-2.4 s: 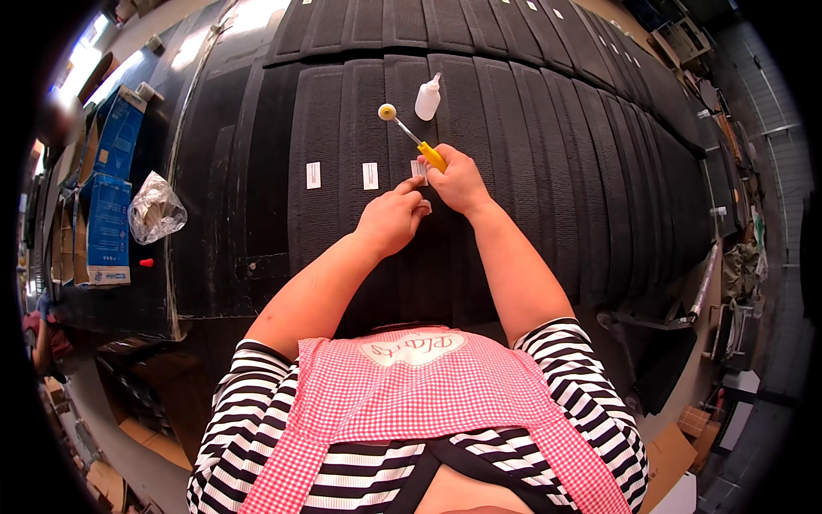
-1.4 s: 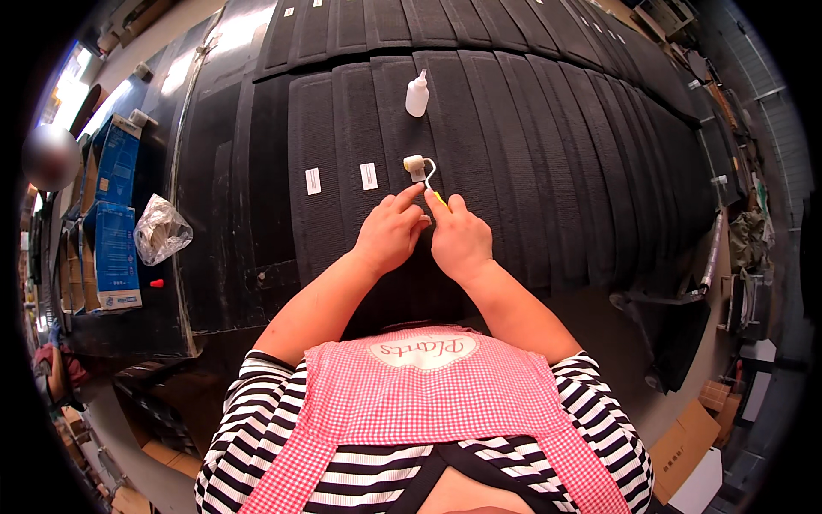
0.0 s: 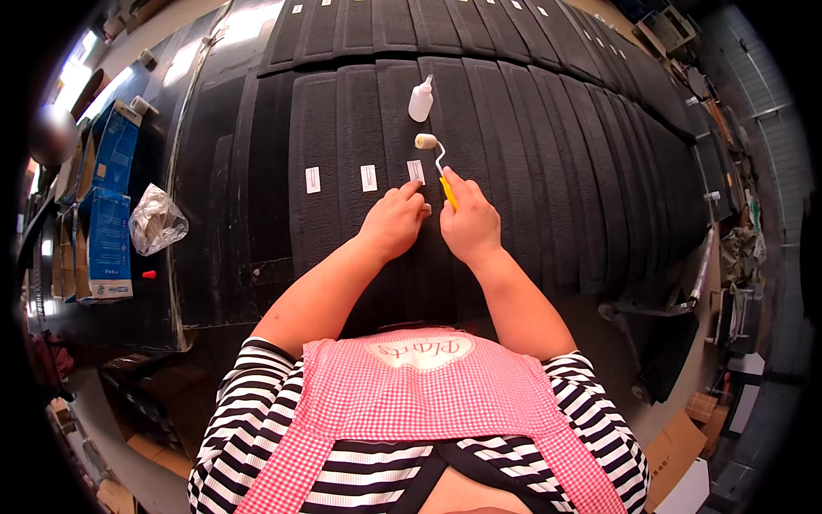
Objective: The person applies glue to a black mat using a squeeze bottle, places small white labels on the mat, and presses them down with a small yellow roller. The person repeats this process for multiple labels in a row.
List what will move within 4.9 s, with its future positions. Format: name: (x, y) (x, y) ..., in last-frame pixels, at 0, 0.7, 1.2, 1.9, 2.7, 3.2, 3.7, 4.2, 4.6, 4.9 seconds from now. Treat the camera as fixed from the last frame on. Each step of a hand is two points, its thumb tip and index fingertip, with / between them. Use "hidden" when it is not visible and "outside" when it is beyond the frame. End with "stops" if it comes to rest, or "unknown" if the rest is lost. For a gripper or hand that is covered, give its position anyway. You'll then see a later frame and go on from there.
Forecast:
small roller with yellow handle: (442, 173) (433, 182) (435, 193) (440, 218) (434, 218) (394, 234) (356, 271) (361, 272) (387, 247) (383, 250)
white glue squeeze bottle: (421, 102) (421, 102) (421, 102) (421, 102) (421, 102) (421, 102) (419, 101) (502, 150) (485, 140) (498, 138)
stack of small white labels: (426, 208) (427, 208) (426, 210) (423, 252) (421, 254) (411, 265) (376, 288) (386, 288) (411, 270) (408, 271)
left hand: (426, 212)/(416, 210) (425, 212)/(417, 210) (425, 216)/(417, 211) (422, 257)/(417, 248) (418, 257)/(416, 251) (401, 249)/(419, 247) (378, 290)/(390, 293) (390, 291)/(398, 295) (417, 272)/(416, 274) (414, 273)/(412, 275)
right hand: (447, 206)/(447, 173) (444, 211)/(440, 184) (447, 221)/(440, 194) (449, 253)/(444, 220) (442, 256)/(439, 223) (404, 270)/(416, 252) (413, 121)/(435, 97) (510, 140)/(505, 139) (475, 143)/(485, 136) (481, 138)/(481, 142)

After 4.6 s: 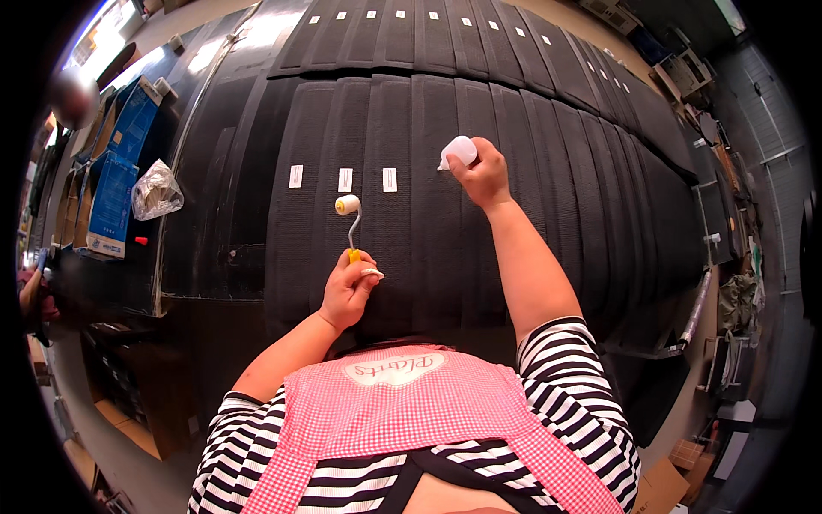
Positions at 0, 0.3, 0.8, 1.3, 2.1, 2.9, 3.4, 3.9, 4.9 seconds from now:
white glue squeeze bottle: (459, 153) (475, 153) (466, 146) (465, 145) (477, 150) (477, 153) (474, 157) (474, 158) (471, 149)
right hand: (450, 156)/(462, 151) (458, 153)/(461, 158) (452, 143)/(452, 152) (453, 143)/(454, 150) (465, 146)/(464, 151) (463, 150)/(465, 155) (462, 154)/(460, 160) (462, 155)/(461, 160) (459, 144)/(459, 150)

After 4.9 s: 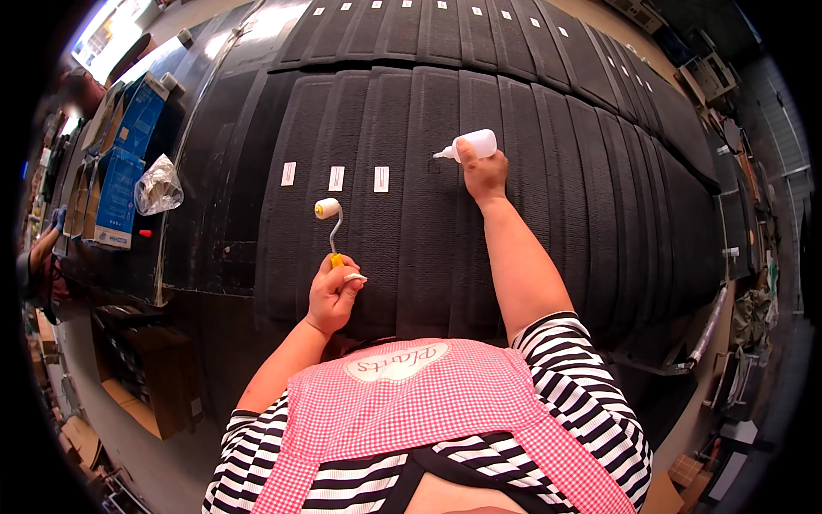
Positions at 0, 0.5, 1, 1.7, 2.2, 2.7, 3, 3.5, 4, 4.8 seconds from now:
small roller with yellow handle: (334, 251) (333, 251) (334, 251) (337, 255) (321, 247) (344, 247) (345, 246) (348, 240) (345, 237) (346, 245)
white glue squeeze bottle: (471, 146) (472, 145) (485, 139) (453, 96) stops
stack of small white labels: (356, 276) (355, 277) (355, 278) (357, 279) (344, 265) (365, 265) (366, 272) (373, 261) (372, 256) (369, 269)
small white label: hidden hidden hidden hidden hidden hidden (370, 262) (382, 239) (443, 213) (437, 175)
left hand: (362, 280)/(360, 281) (361, 280)/(360, 281) (363, 281)/(361, 281) (364, 283)/(362, 283) (348, 265)/(355, 268) (361, 268)/(378, 267) (357, 265)/(378, 264) (368, 255)/(382, 258) (376, 260)/(380, 261) (373, 270)/(376, 269)
right hand: (459, 141)/(461, 147) (458, 142)/(463, 147) (477, 128)/(471, 136) (457, 94)/(447, 97) (398, 208)/(392, 206) (375, 270)/(380, 262) (379, 263)/(384, 264) (399, 233)/(386, 231) (447, 216)/(445, 205) (449, 168)/(443, 169)

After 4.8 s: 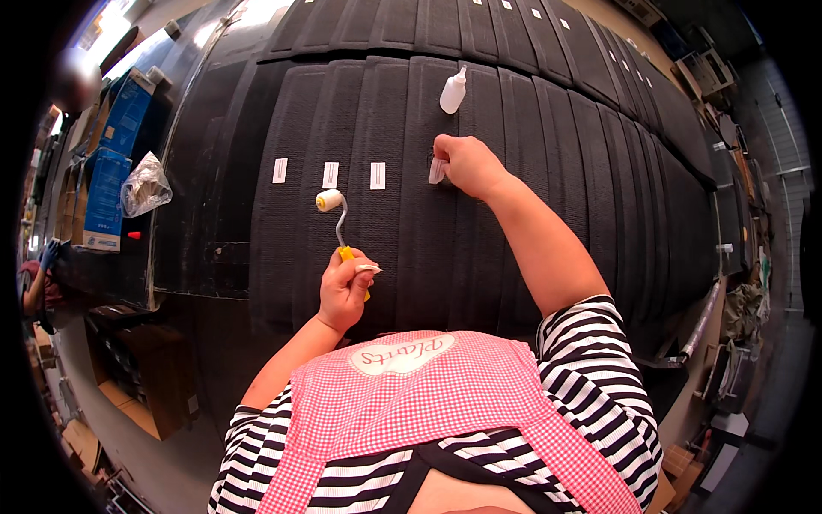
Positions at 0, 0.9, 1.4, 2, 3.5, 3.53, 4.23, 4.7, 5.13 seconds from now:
small roller with yellow handle: (343, 244) (342, 244) (341, 244) (379, 216) (435, 195) (436, 195) (435, 198) (439, 201) (440, 190)
stack of small white labels: (367, 269) (367, 268) (366, 268) (400, 245) (409, 256) stops
left hand: (371, 271)/(374, 269) (371, 272)/(373, 269) (371, 270)/(374, 268) (393, 235)/(412, 243) (411, 257)/(414, 267) stops
right hand: (449, 163)/(442, 163) (432, 153)/(442, 155) (438, 153)/(440, 154) (394, 282)/(419, 254) (431, 236)/(439, 199) (431, 236)/(440, 198) (433, 237)/(439, 201) (436, 237)/(443, 199) (435, 225)/(443, 189)

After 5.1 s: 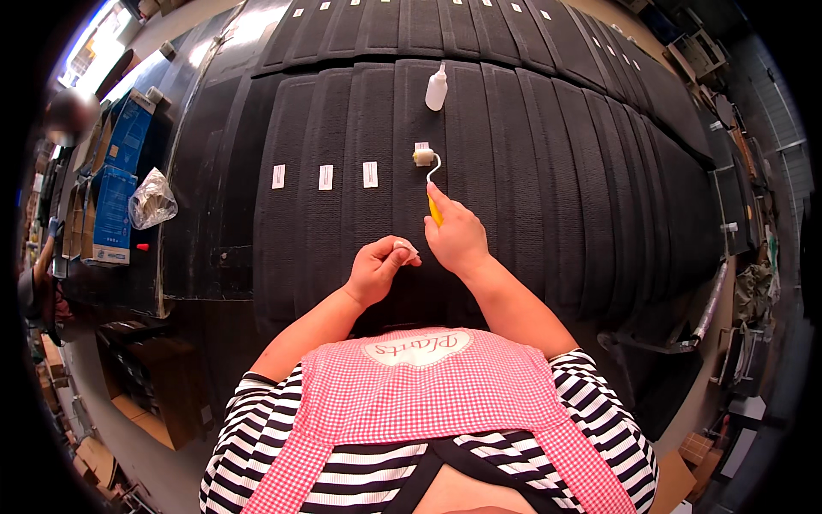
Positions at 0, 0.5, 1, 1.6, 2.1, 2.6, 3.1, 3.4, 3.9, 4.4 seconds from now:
small roller with yellow handle: (429, 184) (426, 173) (425, 162) (395, 222) (376, 237) stops
white glue squeeze bottle: (437, 90) (437, 90) (437, 90) (437, 90) (434, 88) (513, 139) (508, 143) (508, 148) (506, 144) (506, 155)
stack of small white labels: (405, 248) (404, 249) (405, 248) (414, 256) (396, 269) stops
left hand: (406, 248)/(410, 259) (407, 251)/(411, 259) (406, 250)/(413, 256) (407, 245)/(426, 245) (400, 271)/(403, 273) stops
right hand: (427, 218)/(432, 183) (425, 207)/(430, 176) (427, 190)/(431, 162) (409, 262)/(416, 244) (423, 105)/(444, 88) (516, 135)/(512, 133) (489, 142)/(492, 144) (490, 144)/(491, 149) (488, 140)/(489, 146) (490, 154)/(489, 158)

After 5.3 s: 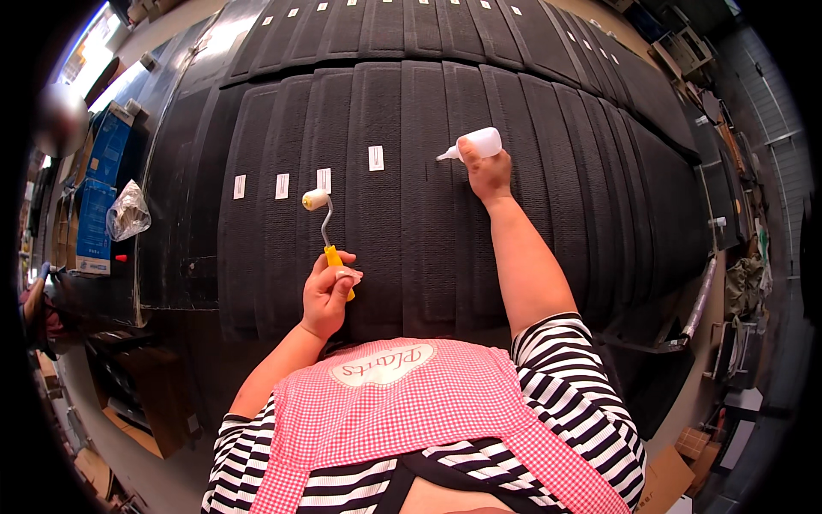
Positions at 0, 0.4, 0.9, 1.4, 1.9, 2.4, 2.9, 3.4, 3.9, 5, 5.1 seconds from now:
white glue squeeze bottle: (477, 145) (476, 154) (474, 160) (474, 160) (473, 144) (469, 145) (467, 148) (471, 146) (481, 151) (440, 102) (440, 102)
left hand: (353, 278)/(358, 278) (352, 278)/(358, 279) (352, 278)/(358, 279) (350, 277)/(357, 279) (351, 278)/(358, 280) (352, 279)/(356, 280) (352, 279)/(356, 279) (352, 278)/(357, 279) (351, 279)/(356, 281) (348, 270)/(355, 272) (340, 260)/(354, 258)
right hand: (461, 140)/(463, 147) (459, 152)/(463, 155) (457, 157)/(458, 160) (456, 159)/(457, 164) (457, 139)/(457, 144) (451, 143)/(455, 147) (450, 146)/(451, 150) (453, 145)/(455, 148) (466, 143)/(463, 146) (414, 151)/(409, 167) (393, 224)/(393, 226)

